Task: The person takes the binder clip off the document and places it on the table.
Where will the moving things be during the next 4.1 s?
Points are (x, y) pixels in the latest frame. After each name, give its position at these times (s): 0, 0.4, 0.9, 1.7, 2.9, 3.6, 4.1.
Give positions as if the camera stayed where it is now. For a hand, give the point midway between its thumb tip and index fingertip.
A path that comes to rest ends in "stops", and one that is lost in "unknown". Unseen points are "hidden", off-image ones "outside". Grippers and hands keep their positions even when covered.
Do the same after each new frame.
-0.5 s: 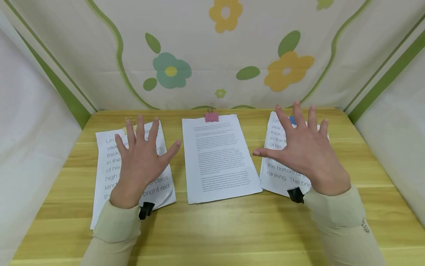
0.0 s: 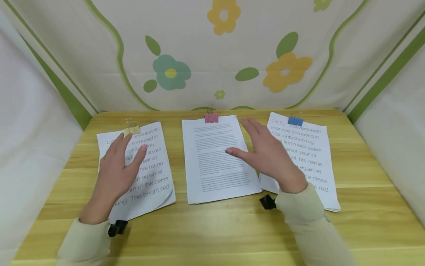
left hand: (135, 140) (107, 158) (97, 170) (97, 172) (93, 169) (99, 170) unknown
right hand: (235, 135) (201, 150) (176, 162) (166, 169) (166, 170) (166, 170) (168, 167)

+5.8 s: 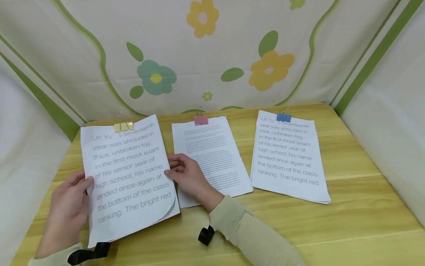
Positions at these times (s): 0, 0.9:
large-print paper stack: (128, 178) (186, 161)
yellow binder clip: (124, 126) (177, 113)
right hand: (164, 165) (216, 156)

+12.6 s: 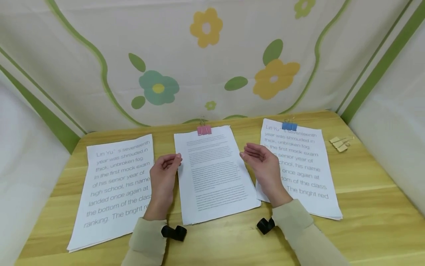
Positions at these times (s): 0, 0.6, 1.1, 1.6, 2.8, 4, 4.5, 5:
pink binder clip: (204, 130) (204, 130) (204, 130) (205, 130) (205, 129) (202, 123) (204, 118) (209, 120)
left hand: (178, 155) (180, 158) (177, 159) (175, 158) (179, 143) (173, 138) (176, 136) (181, 137)
right hand: (245, 150) (241, 153) (240, 155) (240, 156) (240, 156) (239, 148) (224, 113) (218, 111)

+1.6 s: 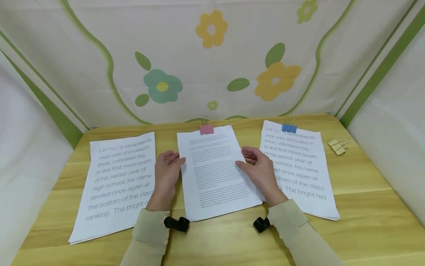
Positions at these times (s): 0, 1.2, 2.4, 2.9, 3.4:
small-print paper stack: (216, 171) (214, 172) (208, 170) (210, 167) (212, 169)
pink binder clip: (207, 129) (207, 129) (204, 122) (206, 118) (211, 120)
left hand: (177, 156) (180, 141) (175, 136) (178, 135) (183, 135)
right hand: (240, 156) (240, 156) (239, 148) (226, 113) (220, 111)

